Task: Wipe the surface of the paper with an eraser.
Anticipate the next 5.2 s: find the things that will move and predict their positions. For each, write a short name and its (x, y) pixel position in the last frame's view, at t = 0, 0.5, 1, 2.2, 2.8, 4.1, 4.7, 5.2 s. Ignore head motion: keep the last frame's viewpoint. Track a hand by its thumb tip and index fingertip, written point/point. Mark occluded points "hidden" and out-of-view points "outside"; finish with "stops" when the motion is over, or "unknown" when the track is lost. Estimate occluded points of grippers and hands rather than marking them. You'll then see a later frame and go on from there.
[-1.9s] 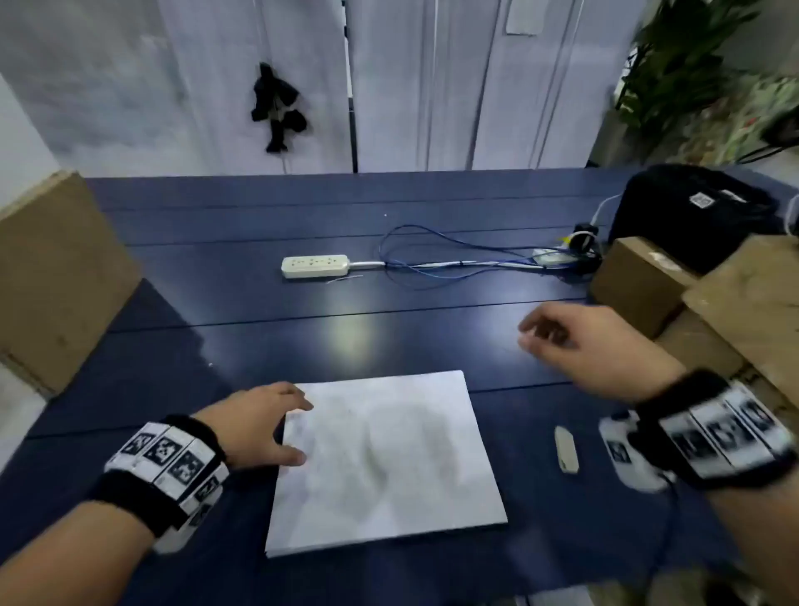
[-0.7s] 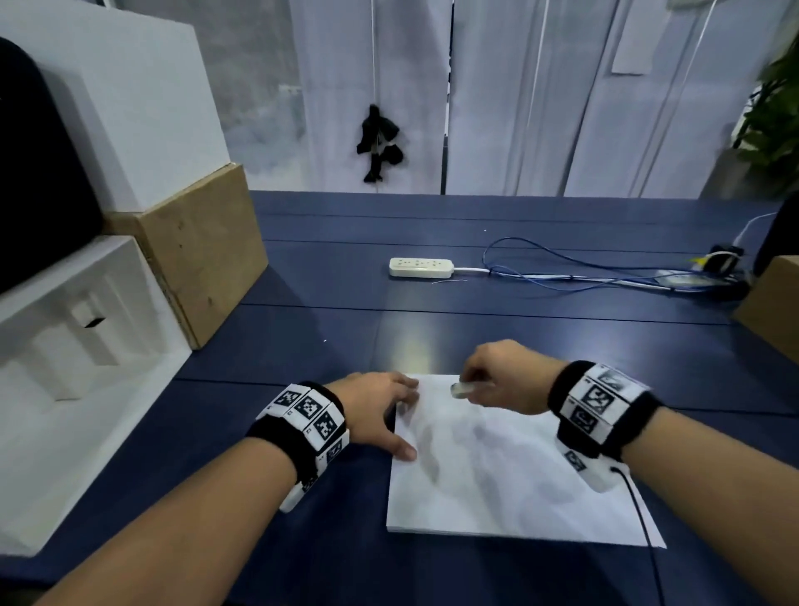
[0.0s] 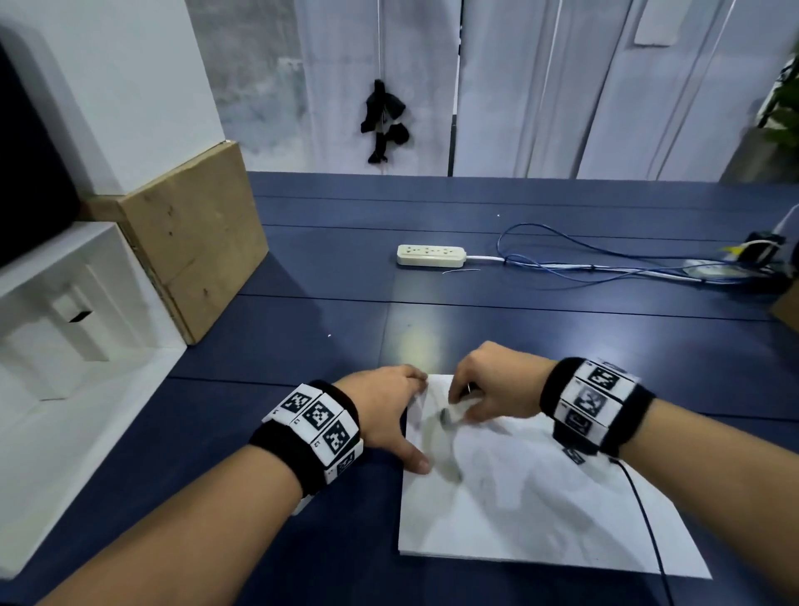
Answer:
small white eraser: (457, 411) (450, 396) (452, 376) (463, 423) (454, 372) (461, 386) (465, 385) (473, 397)
right hand: (470, 414)/(453, 401) (461, 403)/(449, 389) (457, 387)/(450, 374) (468, 434)/(460, 416) (451, 378)/(455, 373) (468, 398)/(461, 387) (471, 394)/(465, 385) (477, 406)/(472, 399)

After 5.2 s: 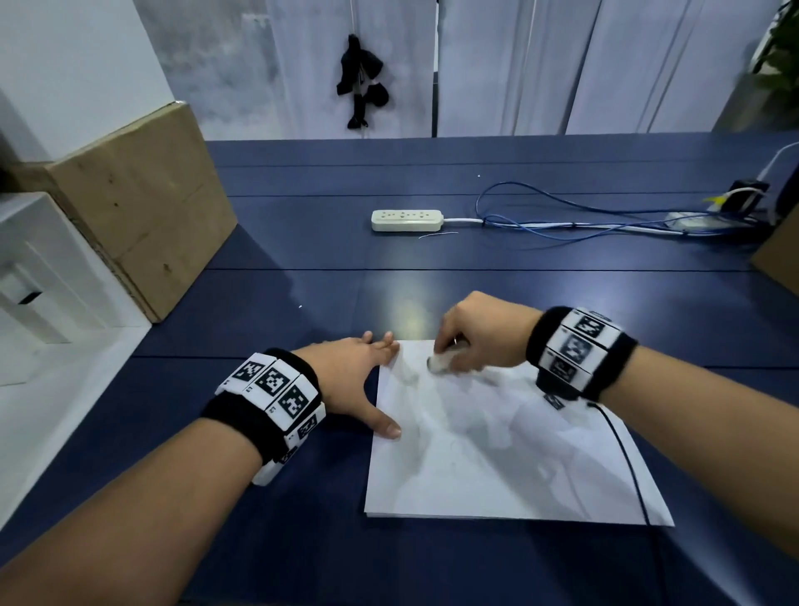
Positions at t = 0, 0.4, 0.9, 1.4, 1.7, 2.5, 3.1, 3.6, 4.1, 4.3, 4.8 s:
small white eraser: (443, 360) (441, 343) (443, 360) (453, 383) (447, 337) (452, 371) (452, 333) (453, 339) (457, 351) (461, 384) (457, 358)
right hand: (447, 369)/(444, 363) (439, 354)/(444, 350) (444, 368)/(445, 362) (452, 389)/(456, 387) (452, 345)/(452, 344) (460, 381)/(454, 374) (456, 344)/(452, 338) (452, 349)/(455, 344) (456, 361)/(457, 354) (466, 394)/(460, 385) (452, 368)/(464, 361)

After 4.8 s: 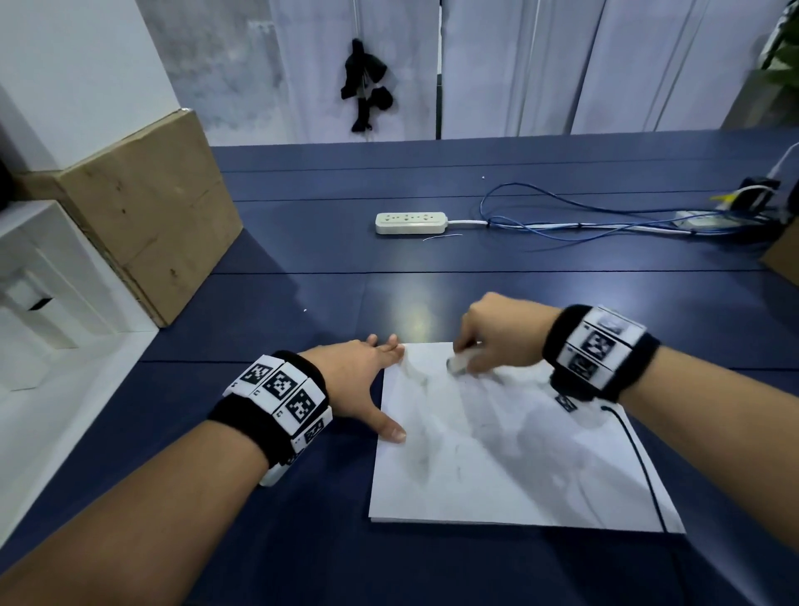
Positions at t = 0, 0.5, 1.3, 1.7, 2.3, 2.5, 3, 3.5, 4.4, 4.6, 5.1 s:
small white eraser: (462, 361) (464, 345) (475, 385) (480, 397) (466, 354) (474, 365) (477, 373) (478, 382) (474, 358) (485, 390) (479, 378)
right hand: (457, 371)/(469, 364) (466, 354)/(466, 348) (473, 395)/(472, 385) (477, 410)/(476, 400) (462, 363)/(470, 356) (471, 372)/(475, 365) (472, 382)/(477, 377) (474, 389)/(475, 380) (470, 366)/(471, 358) (485, 404)/(474, 389) (478, 388)/(475, 377)

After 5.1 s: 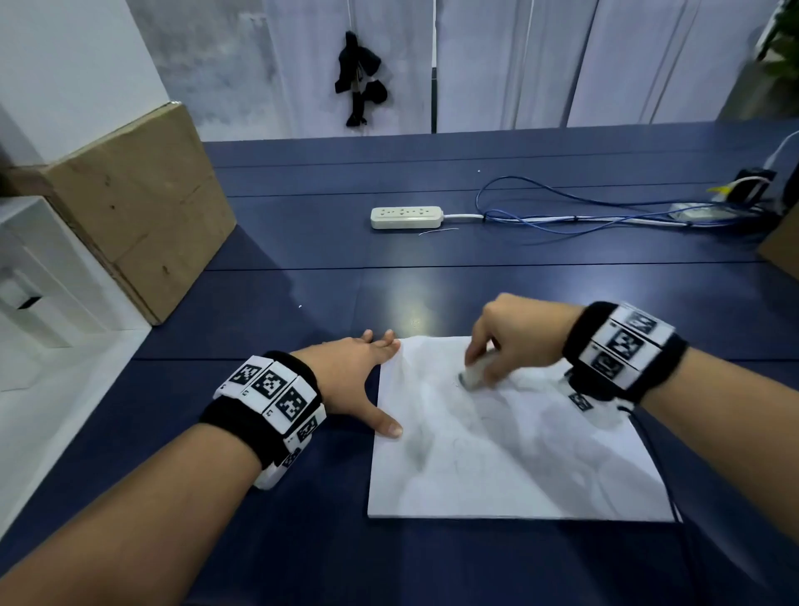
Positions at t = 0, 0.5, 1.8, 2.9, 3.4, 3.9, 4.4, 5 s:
small white eraser: (476, 372) (468, 353) (481, 370) (482, 354) (493, 384) (499, 392) (498, 380) (490, 337)
right hand: (474, 382)/(471, 371) (465, 364)/(467, 356) (477, 380)/(482, 371) (481, 364)/(481, 355) (486, 393)/(489, 385) (497, 404)/(493, 393) (491, 390)/(493, 381) (488, 348)/(490, 343)

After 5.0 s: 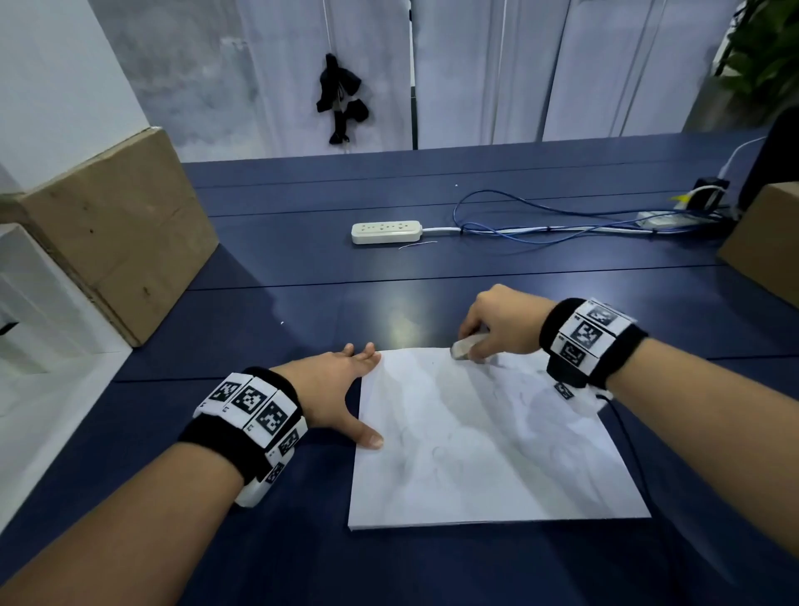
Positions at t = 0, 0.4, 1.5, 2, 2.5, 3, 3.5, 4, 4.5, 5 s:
small white eraser: (467, 346) (470, 351) (478, 379) (469, 390) (475, 388) (476, 389) (410, 406) (406, 416) (411, 395) (414, 395)
left hand: (379, 446)/(377, 350) (380, 446)/(377, 349) (379, 445)/(378, 349) (378, 445)/(377, 350) (378, 445)/(377, 348) (374, 477)/(372, 387) (364, 497)/(367, 389) (366, 498)/(364, 398) (366, 497)/(366, 391) (361, 497)/(366, 384)
right hand: (465, 356)/(467, 352) (470, 364)/(470, 358) (475, 388)/(477, 383) (462, 402)/(467, 393) (468, 396)/(481, 395) (474, 398)/(480, 398) (410, 418)/(405, 407) (416, 428)/(410, 415) (409, 408)/(428, 399) (410, 403)/(432, 399)

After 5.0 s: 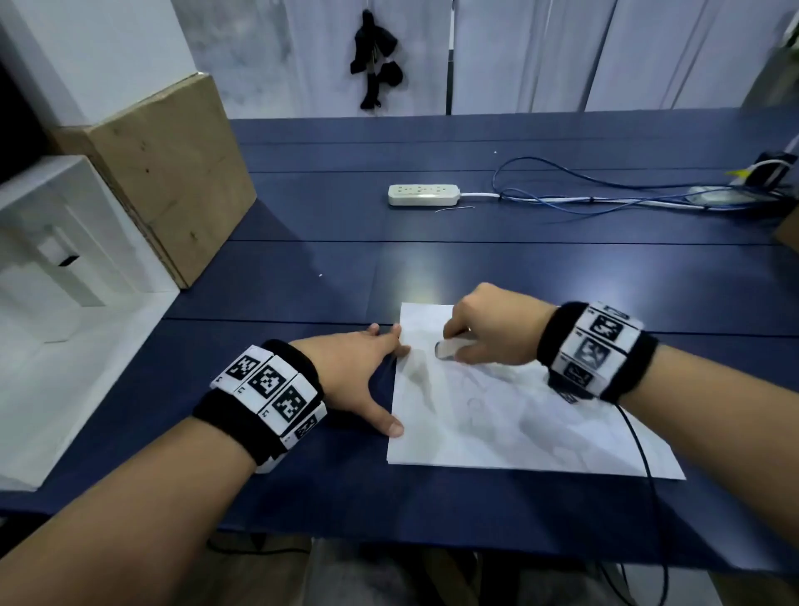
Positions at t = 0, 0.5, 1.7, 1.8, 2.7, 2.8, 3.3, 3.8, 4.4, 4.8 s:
small white eraser: (452, 347) (454, 357) (459, 388) (464, 350) (472, 351) (473, 357) (472, 373) (482, 399) (484, 423) (486, 418)
right hand: (449, 354)/(468, 353) (455, 365)/(467, 362) (462, 400)/(453, 386) (461, 362)/(465, 358) (464, 358)/(484, 357) (471, 365)/(482, 365) (475, 378)/(477, 378) (483, 404)/(477, 399) (490, 429)/(478, 422) (493, 427)/(488, 422)

